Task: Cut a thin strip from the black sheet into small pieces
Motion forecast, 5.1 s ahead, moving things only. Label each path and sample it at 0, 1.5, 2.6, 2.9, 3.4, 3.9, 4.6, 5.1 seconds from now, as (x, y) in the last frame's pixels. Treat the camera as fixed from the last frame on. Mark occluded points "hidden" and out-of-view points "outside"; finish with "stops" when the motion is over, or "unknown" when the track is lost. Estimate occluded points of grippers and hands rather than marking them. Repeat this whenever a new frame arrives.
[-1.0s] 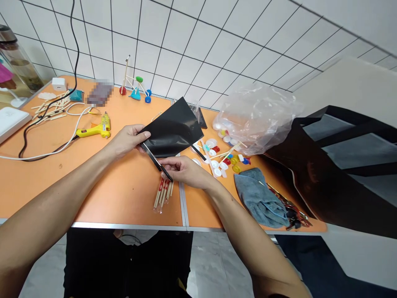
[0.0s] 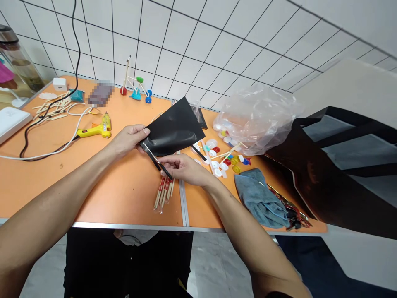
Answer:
black plastic sheet: (174, 130) (167, 130) (167, 130) (168, 129) (169, 129) (166, 130) stops

